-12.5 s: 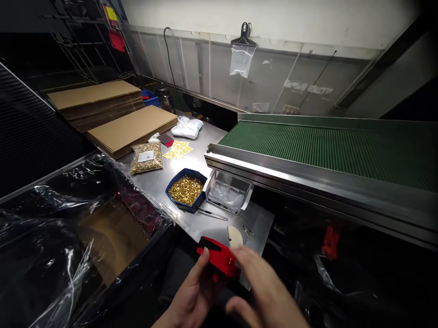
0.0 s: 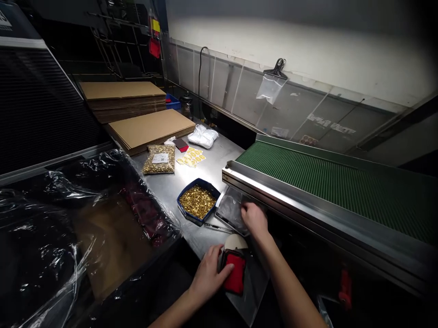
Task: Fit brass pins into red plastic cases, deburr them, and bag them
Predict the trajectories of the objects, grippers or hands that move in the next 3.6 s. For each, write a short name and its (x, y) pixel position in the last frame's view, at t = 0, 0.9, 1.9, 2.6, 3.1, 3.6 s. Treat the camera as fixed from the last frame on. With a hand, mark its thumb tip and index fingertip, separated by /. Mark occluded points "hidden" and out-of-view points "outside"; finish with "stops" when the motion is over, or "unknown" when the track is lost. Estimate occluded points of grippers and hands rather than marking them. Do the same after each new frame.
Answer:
red and black plastic case: (233, 272) (238, 272) (238, 272) (246, 290) (230, 322) (228, 316)
small clear plastic bag: (233, 210) (236, 212) outside (217, 314) (218, 298) (220, 295)
left hand: (230, 264)/(226, 248) (232, 214)/(230, 216) outside (204, 307)/outside (216, 292)/(211, 312) outside
right hand: (241, 207)/(240, 209) (238, 215)/(242, 210) outside (249, 292)/(257, 280) outside/(240, 324) outside/(229, 319)

